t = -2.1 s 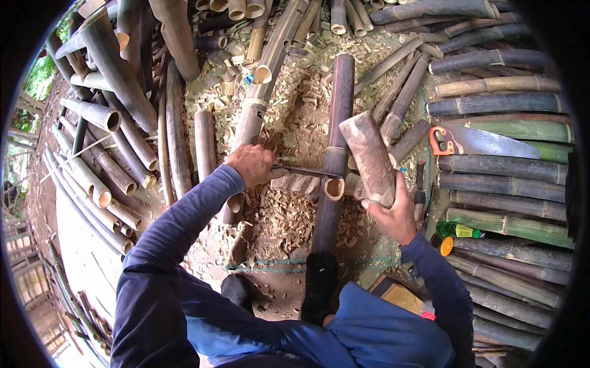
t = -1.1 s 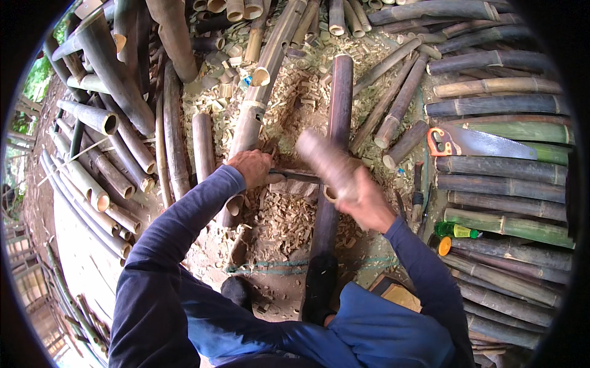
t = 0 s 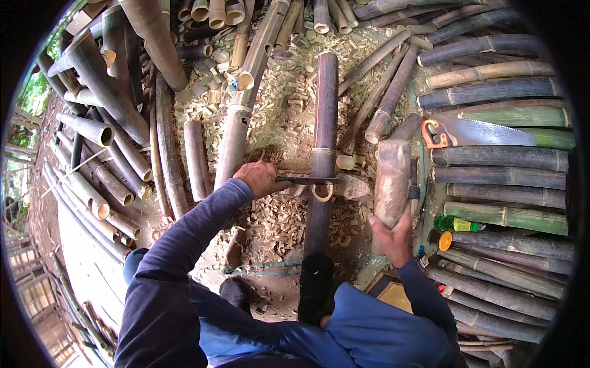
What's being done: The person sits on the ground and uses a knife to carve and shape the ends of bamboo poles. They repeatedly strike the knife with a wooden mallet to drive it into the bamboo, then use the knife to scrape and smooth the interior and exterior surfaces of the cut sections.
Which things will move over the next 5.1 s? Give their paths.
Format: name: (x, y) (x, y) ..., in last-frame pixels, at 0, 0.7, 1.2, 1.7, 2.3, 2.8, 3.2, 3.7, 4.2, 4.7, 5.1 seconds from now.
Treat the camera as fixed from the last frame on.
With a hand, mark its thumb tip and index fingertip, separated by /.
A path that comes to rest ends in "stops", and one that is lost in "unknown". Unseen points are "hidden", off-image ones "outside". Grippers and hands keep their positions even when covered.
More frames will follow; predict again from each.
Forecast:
wooden mallet: (391, 187) (371, 184) (311, 219) (376, 227) (351, 240) stops
straight black knife: (302, 180) (292, 215) (256, 193) (274, 132) (272, 126) stops
curved carving knife: (414, 189) (414, 189) (414, 189) (414, 189) (418, 174) (359, 192) (343, 191) (320, 189) (311, 187) (301, 186) (320, 223)
left hand: (291, 185)/(267, 179) (271, 215)/(264, 203) (258, 197)/(254, 190) (272, 157)/(260, 137) (326, 236)/(332, 216) (375, 241)/(404, 222) (369, 215)/(395, 185) (372, 194)/(355, 147) (338, 245)/(347, 198) (263, 206)/(261, 199) (303, 268)/(292, 264)
right hand: (369, 224)/(391, 200) (369, 226)/(386, 195) (349, 221)/(344, 189) (357, 239)/(371, 233) (408, 184)/(420, 180) (367, 217)/(360, 212) (364, 207)/(358, 196) (363, 191)/(352, 175) (326, 220)/(316, 215) (318, 202)/(300, 202) (320, 212)/(315, 224)

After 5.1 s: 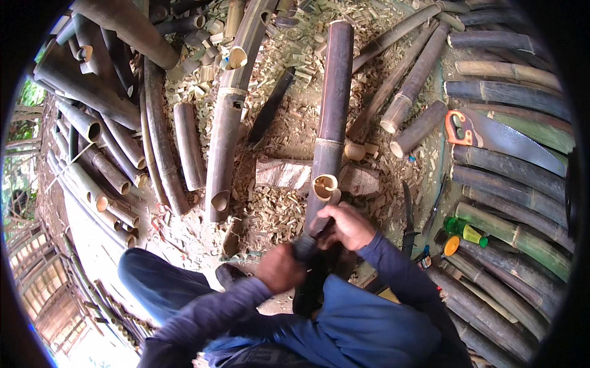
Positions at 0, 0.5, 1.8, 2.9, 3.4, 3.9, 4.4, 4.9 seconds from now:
curved carving knife: (313, 237) (283, 215) (282, 206) hidden hidden hidden (383, 215) (383, 226)
left hand: (299, 265)/(288, 259) (276, 242)/(260, 229) (263, 223)/(251, 211) (364, 192)/(393, 150) (383, 230)/(390, 172) (341, 230)/(372, 194) (233, 234)/(237, 211) (250, 218)/(256, 197)
right hand: (320, 210)/(314, 221) (300, 193)/(293, 200) (305, 189)/(294, 191) (370, 180)/(368, 165) (364, 210)/(362, 192) (326, 216)/(321, 215) (378, 232)/(390, 220) (405, 153)/(409, 158)

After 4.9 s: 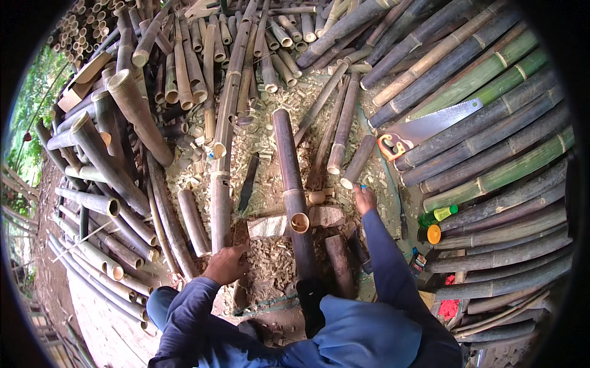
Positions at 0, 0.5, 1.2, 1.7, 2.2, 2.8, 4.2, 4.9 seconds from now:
short dark bamboo piece: (359, 161) (307, 191) (247, 241) (236, 221) (232, 215) (260, 218) (342, 152) (330, 166)
left hand: (243, 266)/(243, 250) (245, 252)/(239, 211) (254, 226)/(253, 214) (246, 222)/(247, 208) (235, 213)/(237, 202) (259, 234)/(261, 215) (237, 250)/(233, 238) (183, 251)/(166, 249)
right hand: (349, 187)/(355, 190) (327, 213)/(317, 223) (257, 268)/(264, 244) (270, 250)/(279, 221) (305, 224)/(286, 229) (298, 244)/(291, 237) (326, 168)/(344, 162) (334, 229)/(336, 221)

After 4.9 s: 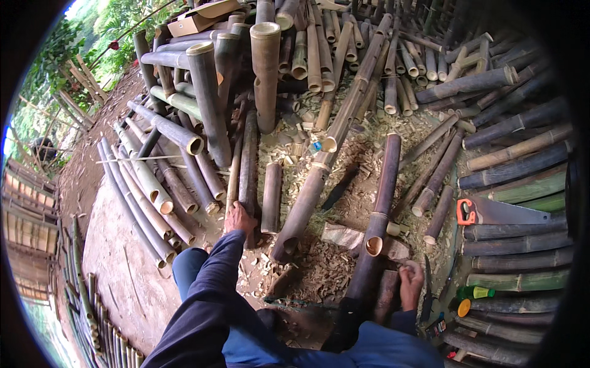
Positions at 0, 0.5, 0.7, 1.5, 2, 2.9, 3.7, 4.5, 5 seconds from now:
long brown bamboo pole: (248, 177) (282, 217) (315, 203) (396, 238) (394, 247) (394, 253) (398, 250) (397, 255) (395, 259)
left hand: (251, 217)/(235, 207) (302, 266)/(302, 250) (328, 302)/(322, 272) (292, 224)/(307, 227) (298, 228)/(307, 223) (301, 242)/(308, 215) (308, 225)/(313, 242) (309, 231)/(317, 224) (312, 239)/(321, 224)
right hand: (400, 268)/(405, 262) (355, 275)/(357, 263) (373, 263)/(371, 238) (459, 234)/(452, 229) (458, 257)/(454, 240) (456, 271)/(462, 246) (468, 257)/(464, 249) (466, 273)/(469, 250) (461, 278)/(469, 251)

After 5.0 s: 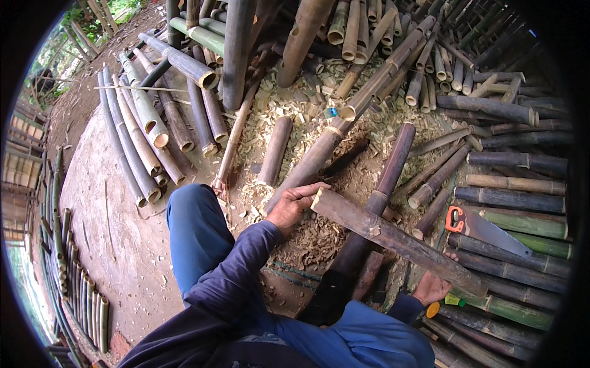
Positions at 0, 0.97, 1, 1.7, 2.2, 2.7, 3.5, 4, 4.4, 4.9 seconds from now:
long brown bamboo pole: (398, 241) (400, 238) (400, 238) (398, 239) (339, 182) (248, 148) (256, 150) stops
short pale bamboo piece: (275, 151) (275, 151) (275, 151) (275, 151) (275, 151) (275, 151) (322, 162) (308, 170) (288, 156) (297, 156)
left hand: (316, 202)/(328, 189) (320, 191)/(319, 204) (319, 191)/(318, 204) (321, 197)/(321, 187) (299, 209)/(300, 182) (271, 174)/(257, 156) (334, 195)/(343, 170) (314, 167)/(313, 162) (285, 155)/(296, 147) (296, 155)/(306, 146)
right hand: (445, 280)/(456, 257) (453, 261)/(444, 260) (453, 261)/(444, 260) (454, 274)/(450, 261) (396, 223)/(392, 206) (354, 251)/(349, 243) (334, 226)/(355, 200) (343, 219)/(346, 202) (308, 256)/(309, 248) (302, 273)/(304, 263)

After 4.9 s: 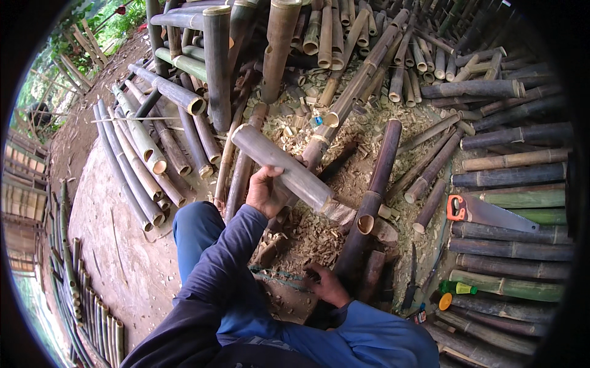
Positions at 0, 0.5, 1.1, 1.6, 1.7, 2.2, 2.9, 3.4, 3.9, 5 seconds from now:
curved carving knife: hidden (386, 287) (380, 274) (348, 225) (340, 222) (351, 264) (360, 225) (367, 231) (372, 236) hidden
short pale bamboo piece: (282, 167) (248, 171) (266, 175) stops
left hand: (279, 166)/(290, 157) (257, 179)/(240, 169) (347, 278)/(349, 251) (333, 216)/(333, 211) (323, 217)/(323, 211) (348, 288)/(334, 272) (344, 224)/(341, 219) (359, 222)/(355, 218) (386, 266)/(414, 254) (396, 219)/(401, 184)
right hand: (305, 279)/(306, 269) (396, 275)/(403, 271) (374, 279)/(382, 261) (358, 228)/(351, 227) (356, 226)/(349, 226) (358, 244)/(351, 255) (360, 223)/(351, 220) (365, 223)/(357, 218) (377, 256)/(381, 245) (384, 213)/(384, 202)

